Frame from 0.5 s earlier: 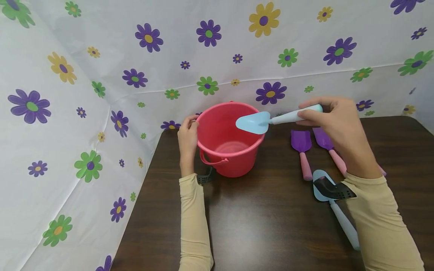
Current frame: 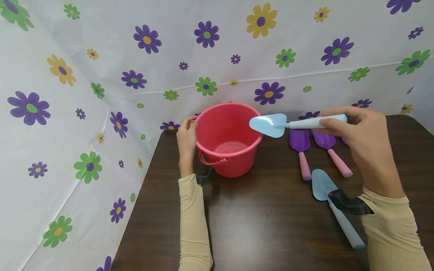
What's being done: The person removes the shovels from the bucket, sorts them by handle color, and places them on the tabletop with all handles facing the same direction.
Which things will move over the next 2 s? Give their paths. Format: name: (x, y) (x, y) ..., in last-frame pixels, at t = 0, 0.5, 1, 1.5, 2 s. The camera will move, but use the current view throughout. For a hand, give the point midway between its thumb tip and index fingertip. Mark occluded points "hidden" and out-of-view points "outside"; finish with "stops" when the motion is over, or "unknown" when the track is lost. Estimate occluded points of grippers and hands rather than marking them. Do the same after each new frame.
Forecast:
light blue toy trowel: (296, 125) (314, 132) (333, 137) (353, 144) (367, 152)
right hand: (324, 117) (342, 126) (362, 132) (385, 140) (397, 150)

